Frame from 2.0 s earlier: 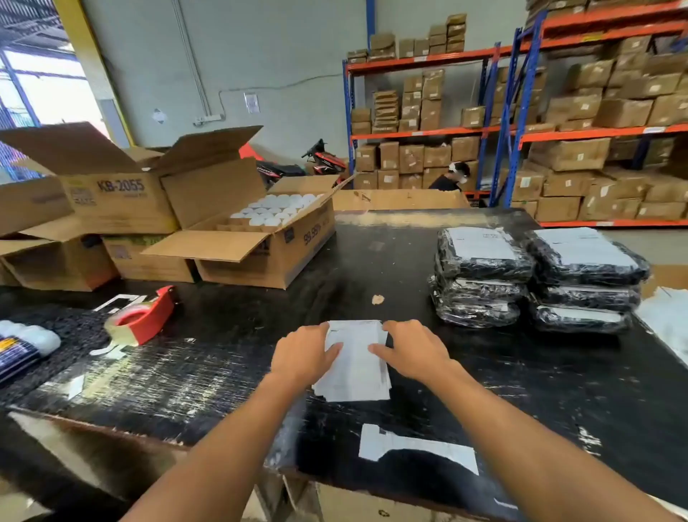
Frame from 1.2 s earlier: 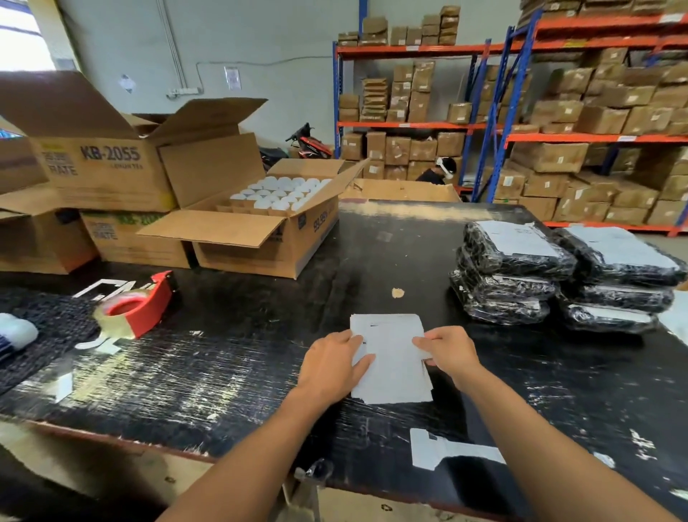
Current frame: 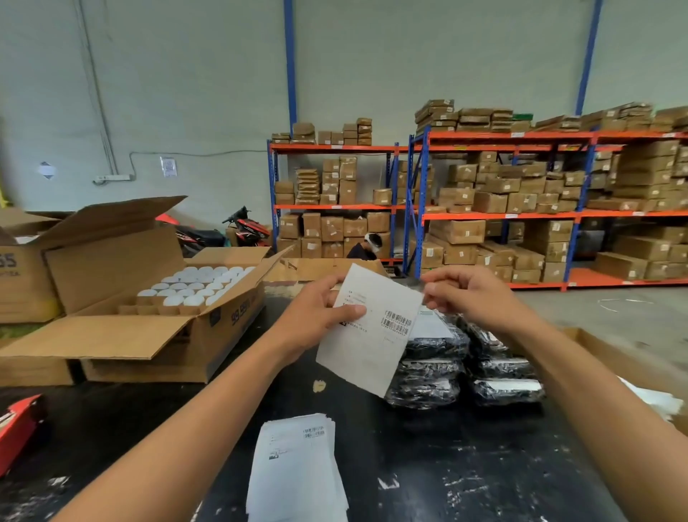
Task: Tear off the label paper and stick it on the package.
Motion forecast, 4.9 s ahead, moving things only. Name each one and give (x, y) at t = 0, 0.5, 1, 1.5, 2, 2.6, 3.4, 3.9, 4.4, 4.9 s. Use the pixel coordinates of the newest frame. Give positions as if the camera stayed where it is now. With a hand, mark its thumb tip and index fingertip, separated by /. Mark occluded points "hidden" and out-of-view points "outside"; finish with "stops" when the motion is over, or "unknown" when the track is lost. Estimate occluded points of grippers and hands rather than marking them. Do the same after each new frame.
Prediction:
white printed shipping label: (369, 329) (377, 334) (409, 352) (377, 381) (339, 401) (343, 407) (294, 352) (237, 348) (246, 353) (276, 350)
white label backing sheet: hidden hidden hidden (376, 383) (333, 405) (337, 411) (325, 358) (335, 327) (291, 375) (303, 368)
left hand: (364, 305)/(363, 276) (374, 310)/(373, 279) (385, 296)/(367, 262) (366, 327)/(351, 290) (342, 343)/(330, 300) (329, 337)/(317, 302) (241, 340)/(203, 327) (182, 347)/(146, 340) (221, 316)/(196, 306) (261, 312)/(234, 308)
right hand: (426, 287)/(417, 282) (433, 305)/(423, 283) (412, 301)/(419, 278) (366, 325)/(378, 303) (340, 343)/(350, 318) (352, 354)/(358, 330) (351, 344)/(374, 322) (382, 309)/(395, 293) (313, 346)/(305, 335) (291, 324)/(297, 314)

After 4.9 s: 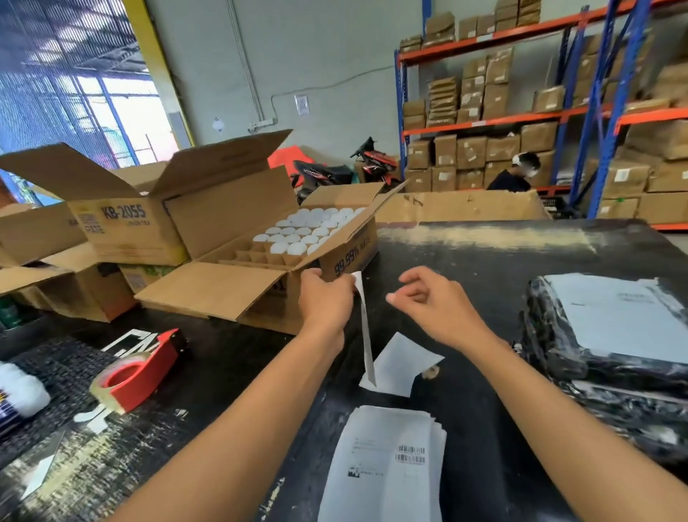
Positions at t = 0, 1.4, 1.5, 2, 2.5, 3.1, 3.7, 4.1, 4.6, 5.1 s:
white printed shipping label: (365, 328) (647, 284) (639, 285) (618, 291) (613, 295) (615, 301) (616, 304) (614, 303) (620, 311) (620, 312)
left hand: (348, 277)/(319, 268) (583, 276)/(538, 216) (578, 279)/(534, 220) (562, 285)/(520, 235) (558, 292)/(523, 242) (565, 294)/(530, 244) (575, 301)/(541, 238) (572, 305)/(549, 249) (626, 320)/(544, 271) (620, 323)/(549, 280)
right hand: (387, 295)/(397, 280) outside (682, 289)/outside (658, 289)/(680, 251) (650, 295)/(673, 255) (653, 301)/(675, 261) (639, 308)/(669, 262) (635, 314)/(674, 267) (633, 333)/(668, 283) (639, 338)/(661, 285)

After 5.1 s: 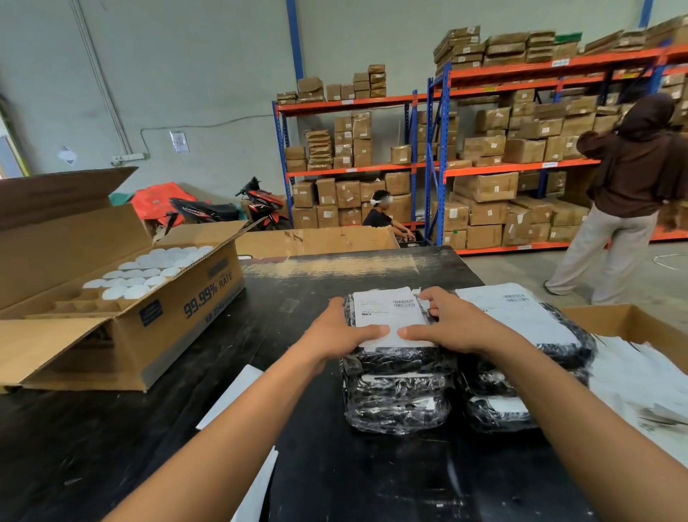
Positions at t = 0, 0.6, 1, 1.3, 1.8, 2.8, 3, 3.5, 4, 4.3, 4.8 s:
white printed shipping label: (390, 316) (392, 319) (389, 320) (391, 323) (392, 326) (391, 318) (391, 317) (390, 317) (391, 319) (389, 305) (402, 386)
black plastic-wrapped package: (396, 338) (396, 338) (396, 338) (396, 338) (396, 338) (396, 338) (396, 338) (396, 338) (395, 332) (394, 315) (405, 406)
left hand: (385, 325)/(350, 298) (386, 354)/(371, 304) (387, 322)/(373, 295) (391, 312)/(372, 284) (387, 301)/(370, 282) (381, 344)/(363, 301) (384, 348)/(359, 302) (382, 333)/(369, 307) (381, 344)/(352, 305) (377, 345)/(343, 293) (383, 444)/(346, 359)
right hand: (397, 334)/(416, 293) (404, 344)/(417, 294) (390, 317)/(392, 299) (391, 306)/(395, 285) (388, 298)/(391, 284) (412, 324)/(417, 297) (403, 327)/(415, 302) (404, 326)/(409, 310) (402, 328)/(422, 306) (403, 330)/(433, 289) (422, 435)/(454, 369)

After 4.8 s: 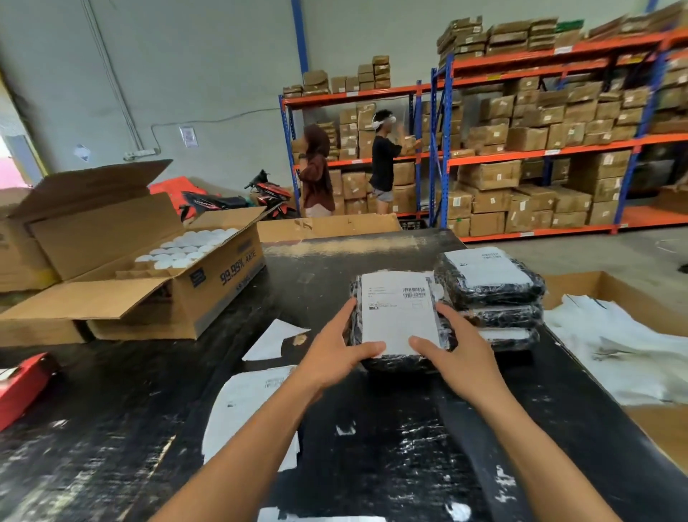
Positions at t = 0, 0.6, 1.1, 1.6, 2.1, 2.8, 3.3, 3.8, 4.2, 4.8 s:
white printed shipping label: (398, 312) (391, 409) (391, 403) stops
black plastic-wrapped package: (399, 321) (392, 428) (392, 407) stops
white printed shipping label: (247, 419) (247, 419) (247, 419) (247, 419) (275, 423) (288, 319) (293, 285) (293, 283) (293, 287) (325, 286)
left hand: (384, 343)/(357, 294) (375, 454)/(357, 394) (312, 381)/(296, 340) (255, 384)/(234, 358) (250, 394)/(240, 366) (258, 273)/(254, 257) (287, 252)/(288, 225) (294, 248)/(302, 216) (296, 252)/(306, 220) (316, 236)/(304, 209)
right hand: (410, 334)/(434, 296) (402, 442)/(428, 400) (353, 381)/(366, 365) (262, 374)/(287, 365) (277, 383)/(287, 374) (283, 290)/(302, 266) (307, 259)/(323, 230) (324, 244)/(323, 207) (327, 249)/(319, 213) (323, 240)/(341, 211)

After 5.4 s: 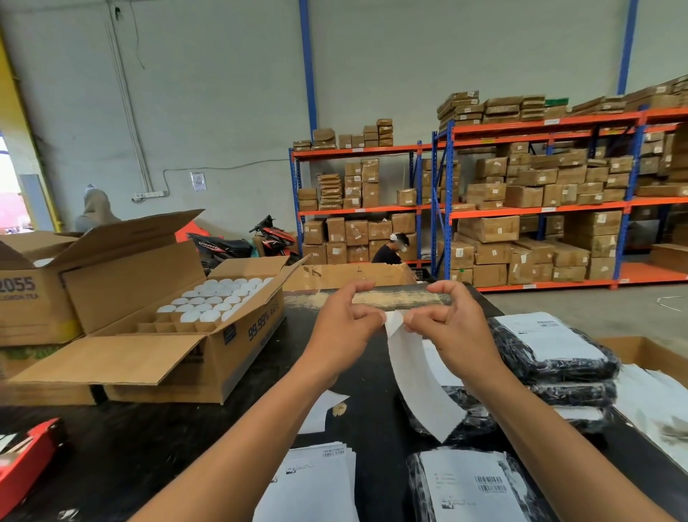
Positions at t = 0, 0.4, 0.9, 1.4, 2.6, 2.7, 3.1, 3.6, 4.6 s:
white printed shipping label: (417, 379) (437, 376) (449, 352) (325, 308) (270, 332) (270, 334) (319, 335) (385, 304) (447, 343)
white label backing sheet: (418, 380) (434, 378) (441, 357) (385, 311) (331, 402) (351, 366) stops
left hand: (385, 312)/(376, 279) (401, 309)/(382, 278) (418, 305)/(396, 282) (279, 310)/(264, 305) (248, 304)/(231, 293) (252, 304)/(233, 293) (304, 297)/(290, 290) (357, 276)/(342, 284) (422, 352)/(398, 323)
right hand: (404, 318)/(422, 288) (410, 312)/(429, 284) (424, 303)/(436, 288) (414, 306)/(427, 294) (319, 375)/(318, 363) (316, 365)/(318, 350) (315, 331)/(322, 308) (402, 303)/(408, 286) (456, 348)/(461, 330)

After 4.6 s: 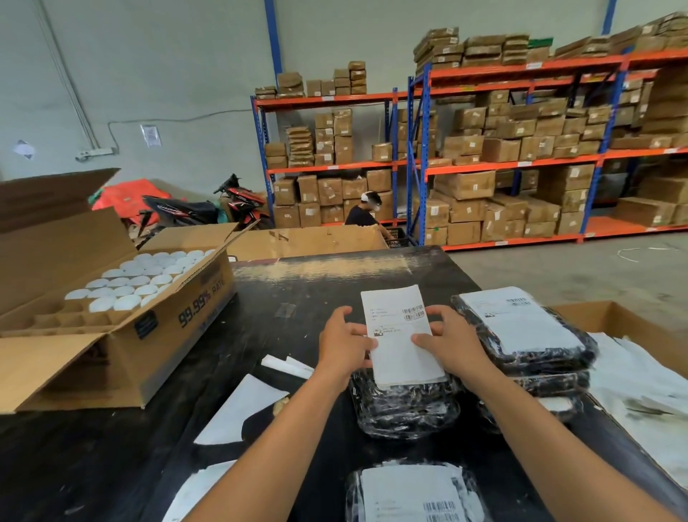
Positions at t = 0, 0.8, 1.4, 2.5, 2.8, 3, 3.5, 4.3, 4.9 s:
white printed shipping label: (401, 335) (399, 340) (398, 351) (399, 353) (401, 354) (402, 355) (402, 359) (400, 355) (401, 350)
black plastic-wrapped package: (403, 382) (403, 382) (403, 382) (403, 382) (403, 382) (403, 382) (403, 382) (403, 382) (404, 363)
left hand: (373, 343)/(348, 307) (374, 353)/(353, 313) (379, 347)/(350, 311) (379, 342)/(338, 329) (382, 334)/(339, 326) (369, 333)/(345, 338) (374, 321)/(348, 333) (369, 337)/(339, 331) (391, 361)/(360, 342)
right hand: (413, 336)/(421, 314) (413, 344)/(420, 316) (420, 349)/(435, 323) (430, 333)/(438, 329) (408, 327)/(433, 321) (422, 326)/(433, 320) (416, 315)/(435, 313) (409, 330)/(429, 313) (413, 350)/(437, 332)

